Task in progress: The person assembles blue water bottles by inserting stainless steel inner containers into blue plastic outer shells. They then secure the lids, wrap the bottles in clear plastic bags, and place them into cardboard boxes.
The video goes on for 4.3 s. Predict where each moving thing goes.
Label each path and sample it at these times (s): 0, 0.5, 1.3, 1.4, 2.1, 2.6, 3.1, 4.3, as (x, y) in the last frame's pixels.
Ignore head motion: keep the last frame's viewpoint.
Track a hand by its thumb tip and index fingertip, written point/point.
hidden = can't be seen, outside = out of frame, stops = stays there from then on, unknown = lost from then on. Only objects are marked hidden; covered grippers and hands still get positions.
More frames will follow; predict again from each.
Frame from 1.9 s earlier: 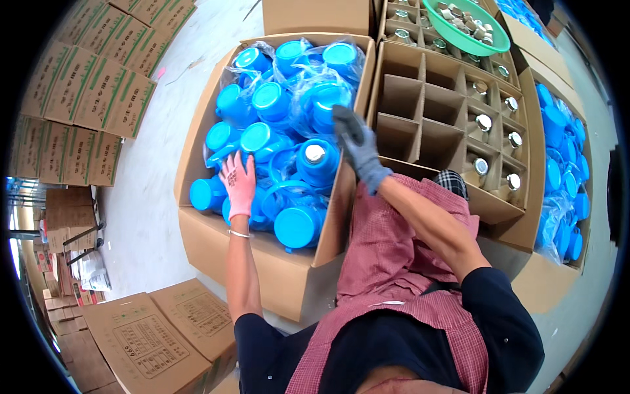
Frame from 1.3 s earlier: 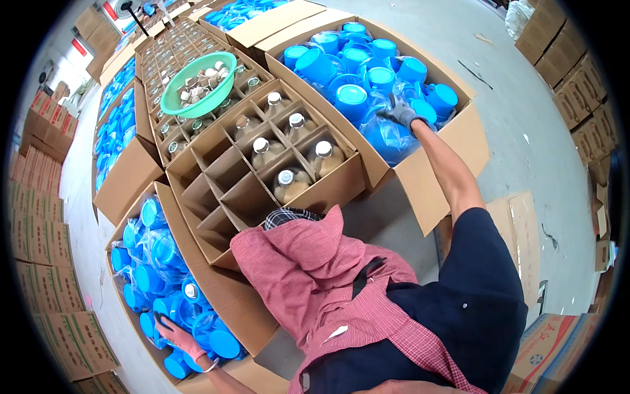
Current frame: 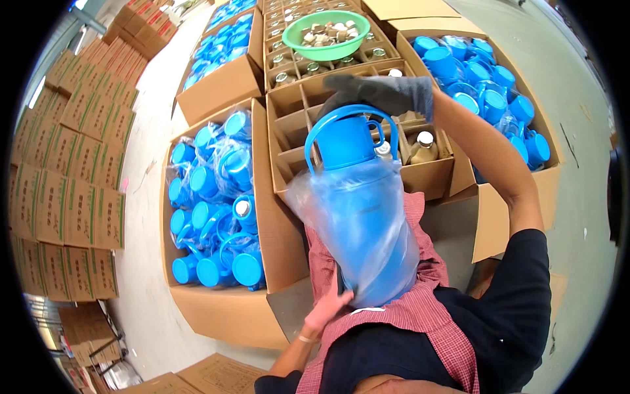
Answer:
blue thermos shell in clear bag: (364, 231) (334, 228) (350, 234) (347, 235) (353, 231) stops
blue cup lid: (345, 141) (311, 132) (240, 206) stops
blue thermos shoulder piece: (351, 172) (326, 180) (329, 168) (326, 167) (332, 167) (332, 166) (333, 161) (286, 137)
shiny silver thermos liner: (383, 152) (383, 152) (383, 152) (383, 152) (383, 152) (383, 152) (383, 152) (350, 82)
left hand: (350, 285)/(338, 260) (287, 145)/(294, 126) (245, 213)/(230, 207) (247, 202)/(239, 197) (280, 156)/(292, 148) (275, 171)/(289, 157) (307, 161)/(293, 132) (271, 150)/(264, 150)
right hand: (338, 95)/(333, 117) (332, 149)/(315, 121) (332, 125)/(322, 125) (334, 123)/(324, 122) (336, 144)/(330, 119) (337, 137)/(336, 120) (347, 140)/(341, 130) (354, 68)/(352, 36)

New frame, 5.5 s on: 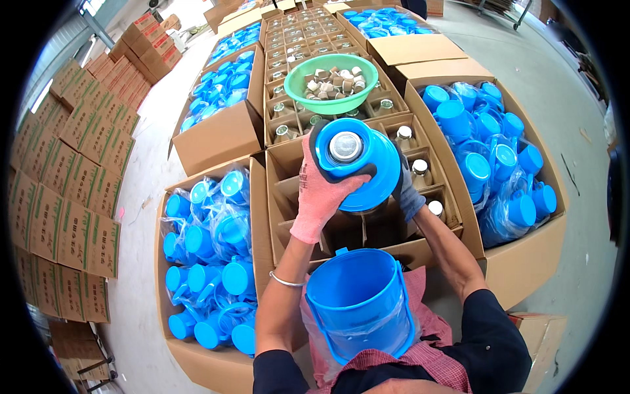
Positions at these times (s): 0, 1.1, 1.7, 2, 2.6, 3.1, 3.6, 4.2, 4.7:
blue thermos shell in clear bag: (360, 307) (360, 307) (360, 307) (361, 320) (370, 325) (362, 320) (367, 319) (361, 325) (383, 326)
blue thermos shoulder piece: (356, 163) (270, 97) (331, 227) (343, 253) (354, 262) (345, 263) (347, 258) (354, 276) (415, 276)
shiny silver thermos liner: (351, 163) (312, 217) (342, 272) hidden hidden hidden hidden hidden hidden
left hand: (369, 180)/(328, 127) (216, 58)/(249, 46) (306, 213)/(311, 191) (326, 259)/(325, 224) (339, 262)/(323, 239) (310, 238)/(335, 232) (304, 252)/(324, 243) (326, 262)/(339, 250) (337, 312)/(356, 301)
right hand: (381, 157)/(379, 144) (338, 75)/(323, 105) (376, 210)/(353, 222) (382, 259)/(369, 239) (362, 242)/(336, 229) (331, 246)/(337, 216) (337, 241)/(333, 220) (350, 281)/(350, 237) (403, 274)/(398, 229)

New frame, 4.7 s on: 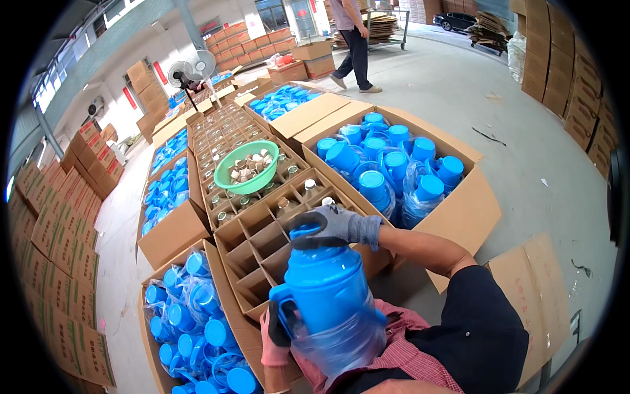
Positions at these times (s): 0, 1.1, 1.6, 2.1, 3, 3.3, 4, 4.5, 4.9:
blue thermos shell in clear bag: (333, 315) (348, 313) (344, 317) (336, 317) (331, 318) (309, 309) (323, 304) (316, 214) (390, 184)
blue thermos shoulder piece: (320, 258) (337, 256) (334, 263) (322, 270) (266, 275) (279, 280) (310, 292) (330, 298) (357, 259)
left hand: (281, 304)/(296, 298) (341, 323)/(333, 307) (300, 319)/(303, 308) (292, 335)/(305, 322) (310, 322)/(314, 308) (236, 313)/(228, 306) (261, 332)/(259, 332) (266, 280)/(268, 273) (346, 204)/(349, 189)
right hand: (297, 250)/(292, 231) (315, 244)/(303, 231) (314, 251)/(308, 237) (306, 257)/(293, 243) (293, 255)/(285, 235) (365, 272)/(354, 263) (340, 259)/(329, 251) (351, 293)/(343, 264) (378, 253)/(358, 234)

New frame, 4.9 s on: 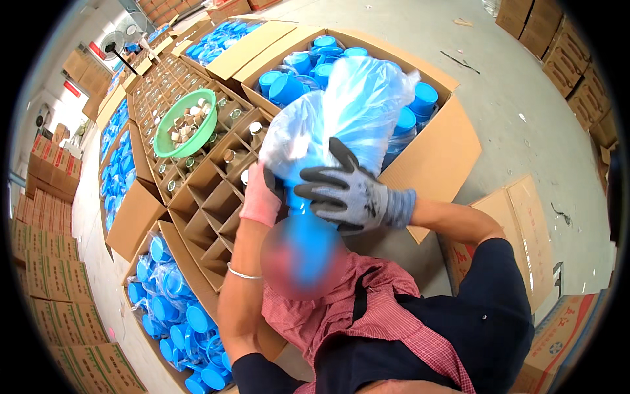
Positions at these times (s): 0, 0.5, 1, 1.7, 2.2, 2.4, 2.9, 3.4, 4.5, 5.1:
blue thermos shell in clear bag: (345, 133) (367, 133) (364, 163) (373, 165) stops
blue thermos shoulder piece: (313, 231) (365, 97) (364, 153) (370, 152) (370, 152) (370, 152) (370, 152) (370, 152) hidden hidden
shiny silver thermos liner: hidden (367, 85) (363, 146) (367, 147) (367, 147) (367, 147) (367, 147) (367, 147) hidden hidden
blue thermos shell in clear bag: (396, 144) (396, 144) (396, 144) (384, 115) (348, 175) (309, 235) (301, 268) (270, 277) (273, 281) (266, 286)
blue cup lid: (404, 120) (404, 120) (404, 120) (404, 105) (335, 89) (237, 81) (266, 187) (249, 201) (368, 148) (368, 148)
blue thermos shoulder piece: hidden hidden hidden hidden hidden (256, 167) (289, 218) (270, 234) (248, 238) (244, 240)
left hand: (289, 161)/(291, 140) (285, 216)/(285, 203) (301, 235)/(297, 224) (317, 227)/(312, 217) (248, 169)/(245, 156) (224, 198)/(227, 181) (315, 322)/(301, 310) (214, 203)/(231, 187) (219, 229)/(222, 216) (201, 239)/(208, 227)
right hand: (338, 223)/(307, 207) (384, 78)/(384, 78) (372, 142)/(368, 135) (397, 98)/(396, 87) unknown

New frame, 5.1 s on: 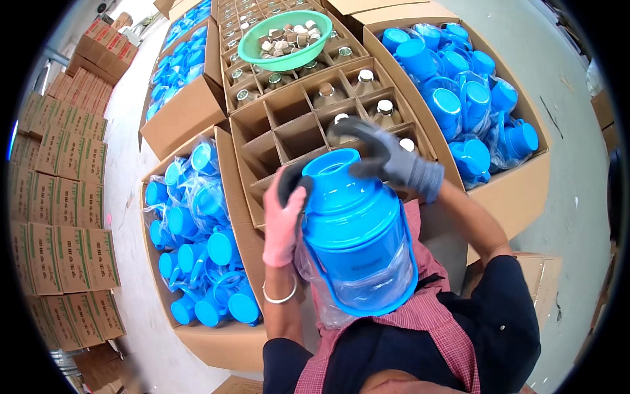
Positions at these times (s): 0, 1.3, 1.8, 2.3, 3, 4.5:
blue thermos shell in clear bag: (362, 264) (355, 257) (352, 243) stops
blue thermos shoulder piece: (345, 197) (323, 178) (282, 150) (253, 169) (249, 84) (307, 104)
shiny silver thermos liner: (341, 128) (341, 128) (339, 133) (309, 75) (298, 104) (310, 104)
left hand: (293, 176)/(301, 163) (262, 183)/(267, 163) (290, 164)/(251, 134) (243, 185)/(235, 187) (215, 110)/(192, 92) (318, 138)/(268, 66)
right hand: (353, 164)/(346, 125) (344, 144)/(344, 124) (337, 133)/(331, 112) (316, 66)/(316, 35) (304, 71)/(305, 43) (338, 112)/(342, 96)

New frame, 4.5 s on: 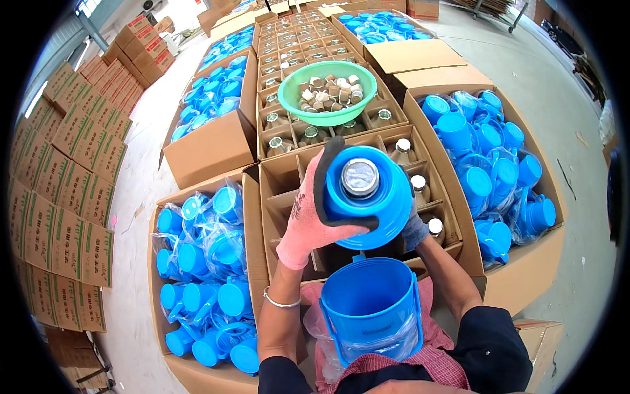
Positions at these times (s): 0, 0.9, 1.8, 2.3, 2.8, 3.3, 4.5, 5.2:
blue thermos shell in clear bag: (372, 311) (372, 311) (372, 311) (372, 311) (369, 324) (370, 325) (403, 330) (411, 336)
blue thermos shoulder piece: (366, 195) (359, 210) (273, 118) (351, 236) (363, 262) (362, 269) (459, 298) (469, 307)
shiny silver thermos liner: (362, 187) (359, 201) (332, 223) (359, 281) (350, 225) (353, 234) hidden hidden
left hand: (370, 231)/(330, 141) (360, 246)/(343, 156) (214, 98)/(252, 85) (313, 221)/(328, 207) (332, 247)/(347, 239) (335, 263)/(337, 245) (416, 375)/(423, 351) (420, 383)/(419, 350)
right hand: (380, 188)/(385, 171) (371, 161)/(354, 161) (342, 110)/(333, 161) (397, 237)/(388, 243) (390, 243)/(381, 213) (360, 260)/(360, 236) (455, 278)/(449, 247) (462, 293)/(466, 251)

